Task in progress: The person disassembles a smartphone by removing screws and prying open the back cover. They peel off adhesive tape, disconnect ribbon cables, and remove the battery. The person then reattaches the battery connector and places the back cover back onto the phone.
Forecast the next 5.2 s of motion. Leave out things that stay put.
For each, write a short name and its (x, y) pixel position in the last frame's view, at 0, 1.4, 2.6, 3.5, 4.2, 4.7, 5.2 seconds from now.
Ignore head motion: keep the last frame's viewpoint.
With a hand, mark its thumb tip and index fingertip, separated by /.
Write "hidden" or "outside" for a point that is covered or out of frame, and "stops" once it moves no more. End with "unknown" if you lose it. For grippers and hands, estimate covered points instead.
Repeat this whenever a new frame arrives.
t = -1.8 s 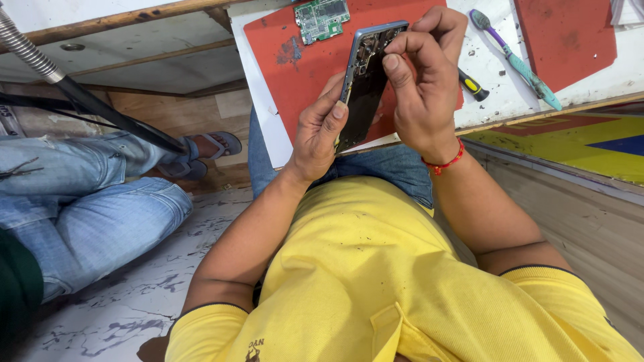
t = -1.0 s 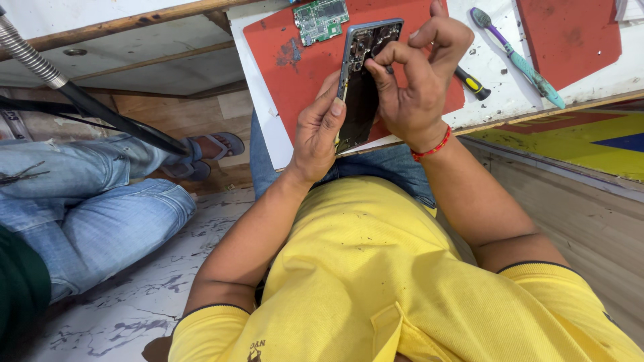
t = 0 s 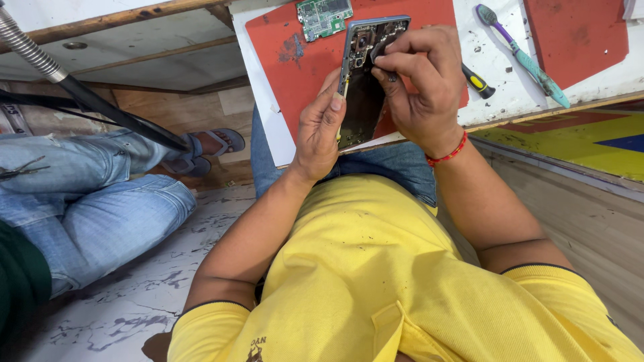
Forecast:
opened blue smartphone: (368, 82) (370, 84) (374, 86) (376, 87) (374, 86) (381, 88) (384, 90)
black adhesive film with silver foil flap: (367, 90) (370, 96) (371, 98) (373, 99) (371, 98) (377, 102) (379, 104)
left hand: (339, 101)/(357, 72) (335, 98)/(355, 74) (345, 107)/(355, 76) (347, 108)/(358, 76) (346, 105)/(357, 74) (352, 108)/(363, 76) (357, 111)/(368, 79)
right hand: (371, 67)/(384, 61) (383, 94)/(395, 89) (409, 47)/(416, 43) (411, 51)/(418, 50) (406, 50)/(424, 46) (421, 41)/(455, 42) (431, 48)/(451, 47)

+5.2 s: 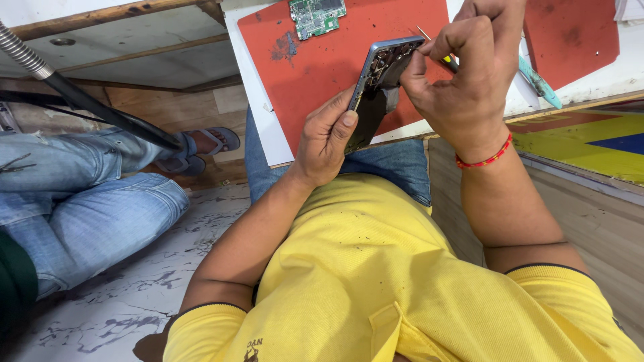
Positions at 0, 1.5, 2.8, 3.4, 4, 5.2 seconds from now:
opened blue smartphone: (380, 93) (376, 90) (378, 90) (378, 90) (378, 91) (370, 85)
right hand: (428, 51)/(447, 51) (410, 46)/(449, 65) (426, 53)/(450, 57) (412, 59)/(425, 46) (413, 54)/(417, 54) (400, 47)/(401, 43)

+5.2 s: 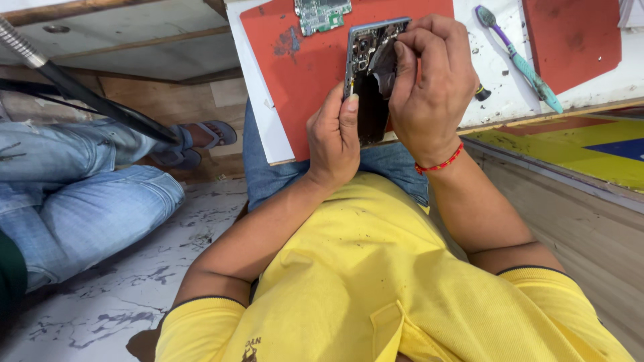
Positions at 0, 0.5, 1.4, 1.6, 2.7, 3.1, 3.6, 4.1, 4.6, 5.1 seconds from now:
right hand: (406, 43)/(407, 38) (391, 49)/(409, 27) (386, 49)/(389, 45) (386, 45)/(391, 40) (384, 59)/(389, 59) (387, 66)/(391, 64) (383, 74)/(397, 53) (385, 72)/(387, 64) (387, 73)/(388, 65) (384, 78)/(387, 77)

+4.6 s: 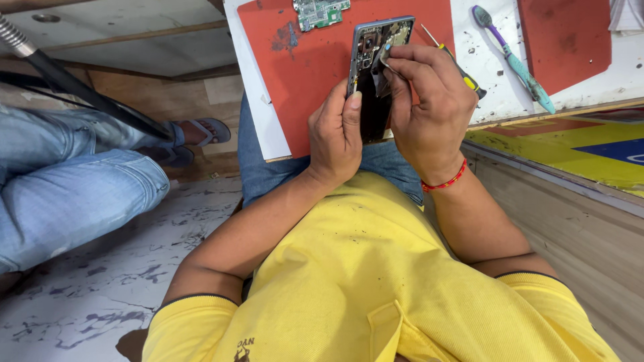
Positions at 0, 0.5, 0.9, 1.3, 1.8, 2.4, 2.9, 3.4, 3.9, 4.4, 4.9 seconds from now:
opened blue smartphone: (378, 78) (375, 78) (374, 78) (377, 79) (378, 80) (379, 81) (382, 85) (382, 86) (387, 87) (395, 90) (397, 91)
black adhesive film with silver foil flap: (376, 96) (374, 96) (372, 96) (374, 98) (375, 99) (376, 104) (377, 106) (381, 108) (382, 113) (390, 118) (391, 116)
left hand: (355, 95)/(359, 78) (356, 98)/(357, 76) (351, 96)/(355, 75) (352, 95)/(357, 75) (354, 95)/(360, 77) (354, 98)/(362, 79) (353, 94)/(366, 79) (356, 100)/(364, 79) (363, 113)/(368, 90) (373, 120)/(375, 99) (378, 124)/(379, 98)
right hand: (393, 68)/(394, 61) (389, 74)/(392, 72) (380, 81)/(397, 53) (389, 77)/(396, 54) (387, 76)/(394, 65) (389, 98)/(400, 74) (420, 56)/(432, 45) (399, 63)/(460, 37) (398, 74)/(466, 62) (408, 81)/(481, 66) (411, 86)/(481, 43)

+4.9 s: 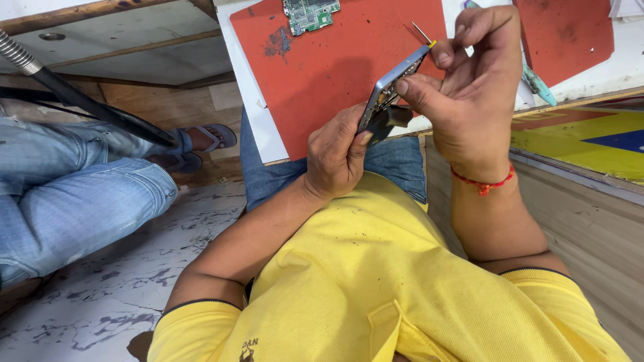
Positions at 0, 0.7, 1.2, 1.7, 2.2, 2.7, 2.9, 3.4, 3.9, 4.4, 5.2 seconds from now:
opened blue smartphone: (388, 95) (361, 83) (347, 90) (331, 89) (345, 97) (352, 99) (338, 95) (343, 88) (358, 105) stops
black adhesive film with silver foil flap: (383, 120) (363, 101) (350, 95) (339, 102) (357, 124) (361, 126) (357, 115) (349, 103) (363, 44) (384, 57) (384, 61)
left hand: (370, 128)/(370, 102) (330, 86)/(349, 76) (281, 67)/(351, 54) (265, 91)/(355, 68) (318, 149)/(363, 63) (329, 141)/(336, 62) (313, 115)/(339, 66) (304, 80)/(352, 68) (306, 84)/(379, 84) (308, 82)/(375, 87) (321, 84)/(375, 94)
right hand: (401, 89)/(469, 43) (404, 84)/(438, 59) (382, 126)/(393, 97) (387, 135)/(439, 103) (383, 130)/(435, 101) (387, 136)/(427, 95) (393, 138)/(430, 97) (374, 119)/(357, 91) (370, 50)/(379, 28) (353, 89)/(356, 63) (348, 77)/(359, 57)

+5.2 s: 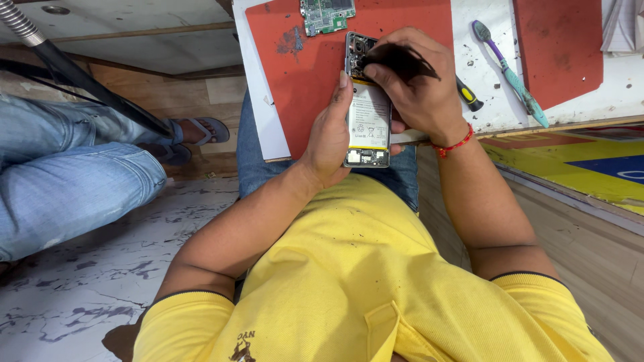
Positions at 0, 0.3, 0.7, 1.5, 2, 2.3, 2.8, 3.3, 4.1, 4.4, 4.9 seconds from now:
black adhesive film with silver foil flap: (402, 60) (406, 59) (400, 59) (405, 62) (406, 63) (404, 70) (390, 76) (377, 81) (389, 53) (395, 56) (384, 61)
left hand: (340, 76)/(389, 92) (342, 78)/(388, 90) (344, 76)/(382, 80) (350, 82)/(368, 80) (352, 83)/(368, 93) (350, 77)/(368, 91) (347, 76)/(364, 94) (348, 78)/(359, 97) (354, 79)/(357, 102) stops
right hand: (366, 72)/(378, 54) (364, 76)/(379, 51) (370, 66)/(381, 52) (371, 72)/(379, 55) (377, 68)/(380, 55) (371, 76)/(380, 55) (362, 77)/(375, 65) (369, 76)/(374, 67) (377, 70)/(379, 61) stops

